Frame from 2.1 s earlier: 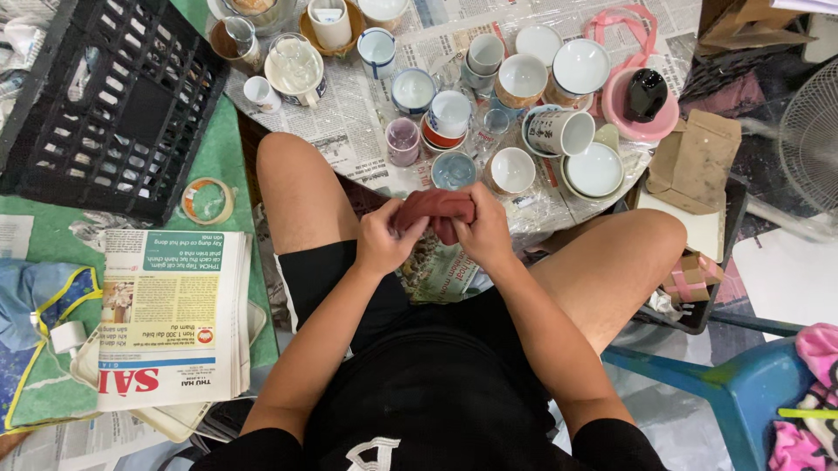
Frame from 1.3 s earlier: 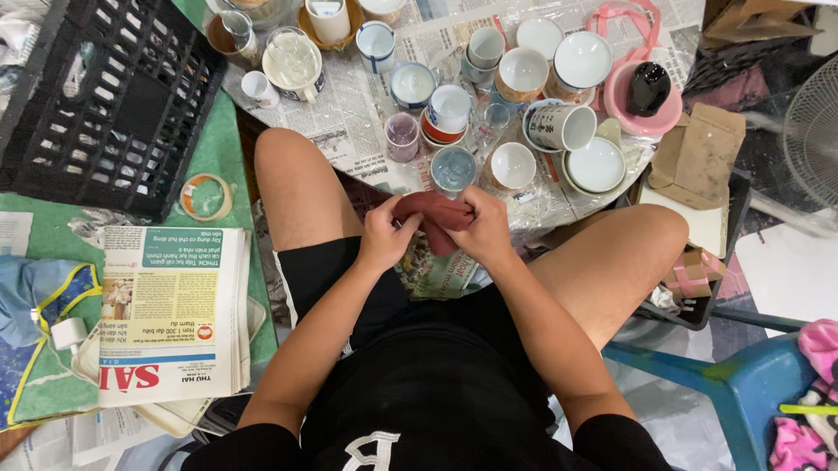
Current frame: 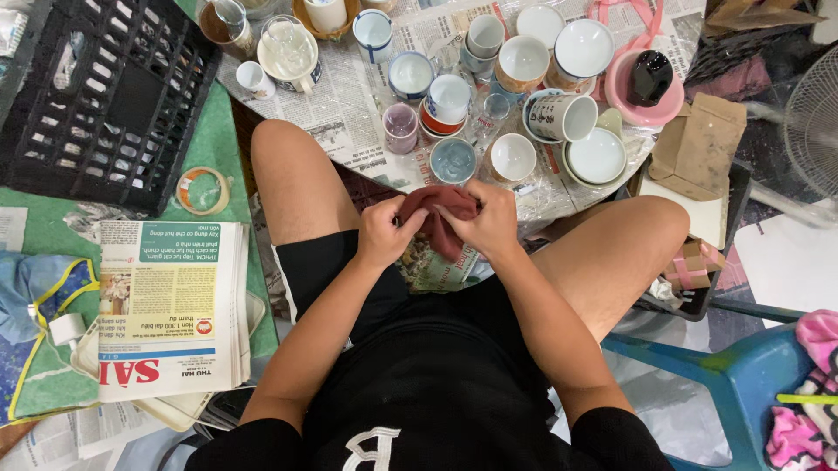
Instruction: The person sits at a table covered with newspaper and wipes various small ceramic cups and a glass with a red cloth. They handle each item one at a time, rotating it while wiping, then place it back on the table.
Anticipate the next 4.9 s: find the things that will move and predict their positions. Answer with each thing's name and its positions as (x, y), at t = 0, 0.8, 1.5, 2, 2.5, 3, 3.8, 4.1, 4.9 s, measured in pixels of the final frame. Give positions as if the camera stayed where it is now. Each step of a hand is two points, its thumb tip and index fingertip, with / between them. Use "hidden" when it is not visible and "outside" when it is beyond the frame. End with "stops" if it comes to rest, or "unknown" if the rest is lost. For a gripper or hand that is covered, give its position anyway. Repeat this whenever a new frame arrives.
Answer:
red cloth: (437, 215) (420, 192) (420, 215) (419, 202) (411, 185) (406, 213) (404, 203) (415, 201) (423, 210)
left hand: (425, 213)/(415, 205) (402, 196)/(404, 186) (410, 197)/(382, 215) (404, 196)/(399, 184) (407, 201)/(399, 177) (379, 189)/(391, 180) (399, 196)/(396, 179) (405, 204)/(402, 186) (410, 197)/(406, 200)
right hand: (436, 209)/(464, 205) (430, 206)/(444, 159) (433, 201)/(437, 201) (438, 208)/(439, 190) (435, 209)/(429, 174) (438, 226)/(439, 185) (419, 220)/(432, 184) (429, 207)/(442, 202) (432, 200)/(441, 199)

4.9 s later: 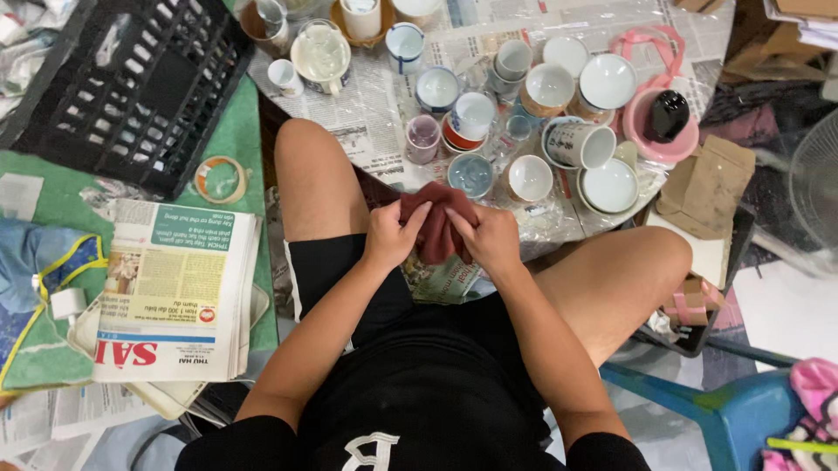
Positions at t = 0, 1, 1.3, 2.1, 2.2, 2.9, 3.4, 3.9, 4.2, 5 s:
red cloth: (439, 220) (439, 214) (467, 193) (437, 222) (433, 226) (433, 216) (438, 209) (437, 206) (441, 219) (424, 212)
left hand: (427, 206)/(422, 209) (433, 215)/(424, 210) (439, 227)/(420, 235) (427, 211)/(430, 206) (424, 210)/(429, 203) (429, 214)/(418, 203) (423, 205)/(422, 198) (427, 208)/(415, 203) (432, 211)/(413, 212) (418, 211)/(413, 196)
right hand: (449, 211)/(457, 211) (464, 208)/(461, 203) (494, 192)/(494, 171) (452, 211)/(474, 217) (452, 210)/(460, 211) (446, 215)/(469, 214) (457, 211)/(467, 169) (452, 206)/(458, 183) (456, 205)/(471, 204) (447, 217)/(448, 190)

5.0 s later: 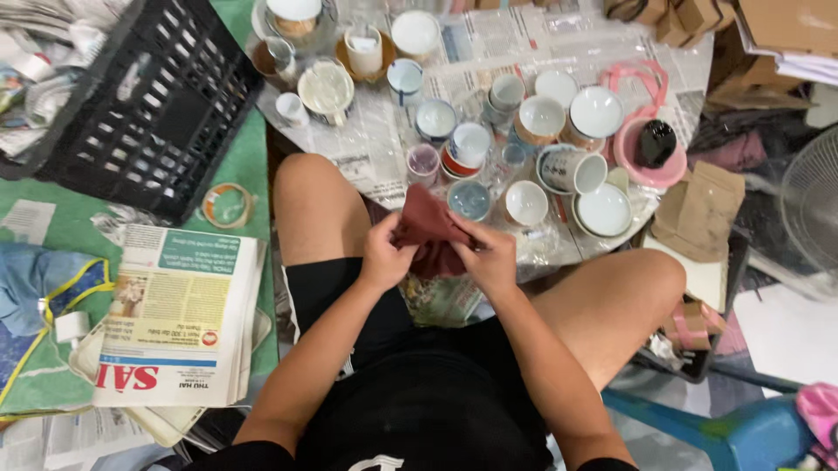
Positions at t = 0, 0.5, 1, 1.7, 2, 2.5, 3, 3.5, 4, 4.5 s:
red cloth: (431, 232) (427, 250) (504, 238) (483, 245) (473, 236) (471, 236) (469, 255) (480, 266) (550, 256) (457, 244)
small teal saucer: hidden hidden (456, 238) (381, 136) (390, 123) (386, 110) stops
blue and white checkered cup: (436, 119) (436, 119) (436, 119) (436, 119) (436, 119) (447, 119) (437, 116) (400, 127) (423, 213) (413, 250)
left hand: (425, 231)/(419, 217) (419, 215)/(428, 213) (452, 244)/(435, 243) (362, 131)/(355, 138) (375, 123)/(368, 132) (427, 128)/(430, 123) (431, 140)/(424, 127) (405, 162)/(373, 133) (398, 207)/(402, 183) (409, 220)/(432, 211)
right hand: (452, 236)/(453, 211) (449, 242)/(451, 232) (452, 240)/(447, 199) (451, 248)/(424, 211) (451, 238)/(414, 198) (448, 239)/(418, 192) (445, 258)/(422, 236) (465, 283)/(432, 263) (484, 260)/(454, 237) (475, 267)/(460, 261)

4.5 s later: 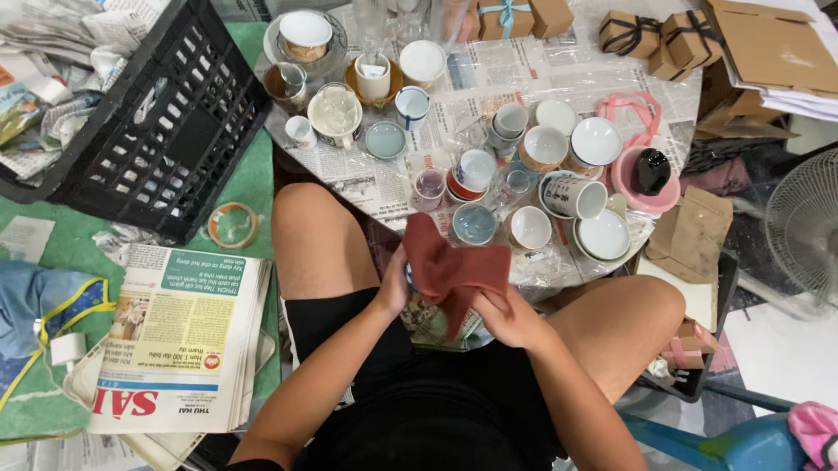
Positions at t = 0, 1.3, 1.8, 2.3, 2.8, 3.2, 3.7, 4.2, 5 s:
red cloth: (456, 271) (393, 250) (455, 293) (473, 303) (491, 276) (475, 262) (452, 266) (464, 268) (461, 276)
blue and white checkered cup: (410, 275) hidden (438, 275) (451, 291) (436, 269) (430, 267) (440, 274) (452, 283) (452, 283)
left hand: (405, 245)/(428, 236) (423, 252)/(426, 226) (447, 280)/(450, 255) (462, 321)/(458, 260) (435, 277)/(438, 239) (419, 240)/(449, 247) (434, 266)/(445, 244) (467, 317)/(452, 254) (467, 296)/(450, 248)
right hand: (473, 295)/(458, 287) (427, 281)/(420, 261) (451, 312)/(441, 303) (459, 311)/(456, 263) (481, 283)/(476, 250) (457, 295)/(453, 282) (444, 305)/(458, 252) (482, 276)/(460, 245) (482, 261)/(463, 235)

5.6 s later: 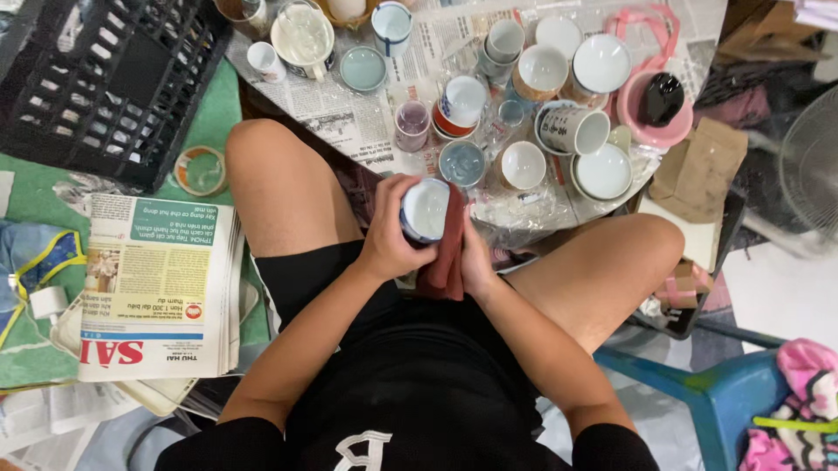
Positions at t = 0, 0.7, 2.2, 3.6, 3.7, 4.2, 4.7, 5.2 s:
red cloth: (448, 249) (439, 212) (448, 226) (440, 218) (445, 218) (442, 220) (429, 233) (449, 217)
blue and white checkered cup: (426, 211) (418, 213) (428, 233) (428, 207) (433, 213) (433, 199) (419, 213) (432, 205)
left hand: (438, 239)/(413, 177) (440, 256)/(420, 186) (447, 248)/(445, 187) (421, 218)/(452, 234) (428, 228)/(448, 231) (431, 222)/(433, 190) (407, 201)/(437, 213) (434, 231)/(430, 192)
right hand: (471, 206)/(436, 199) (456, 233)/(454, 197) (467, 198)/(456, 188) (446, 224)/(449, 194) (460, 211)/(451, 204) (453, 230)/(459, 180) (424, 258)/(436, 200) (463, 206)/(461, 200)

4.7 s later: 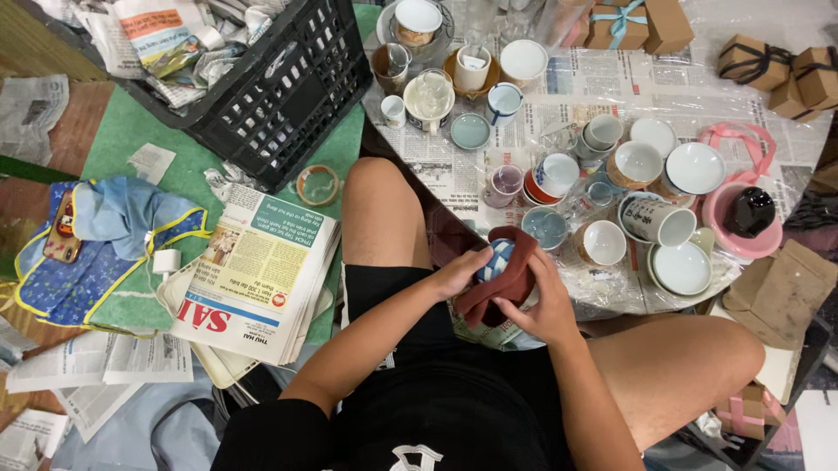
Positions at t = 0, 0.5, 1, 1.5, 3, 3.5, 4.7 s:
red cloth: (508, 279) (522, 271) (532, 272) (503, 276) (504, 312) (531, 286) (532, 302)
blue and white checkered cup: (495, 260) (511, 255) (516, 252) (486, 248) (533, 276) (504, 256) (526, 265)
left hand: (488, 246)/(511, 264) (510, 279)/(509, 244) (519, 287)/(515, 221) (467, 230)/(492, 241) (517, 294)/(548, 259) (508, 287)/(508, 224) (533, 285)/(533, 241)
right hand: (496, 301)/(523, 250) (538, 263)/(536, 257) (543, 259)/(535, 251) (518, 280)/(522, 263) (525, 274)/(524, 256) (569, 264)/(556, 257) (519, 295)/(518, 263)

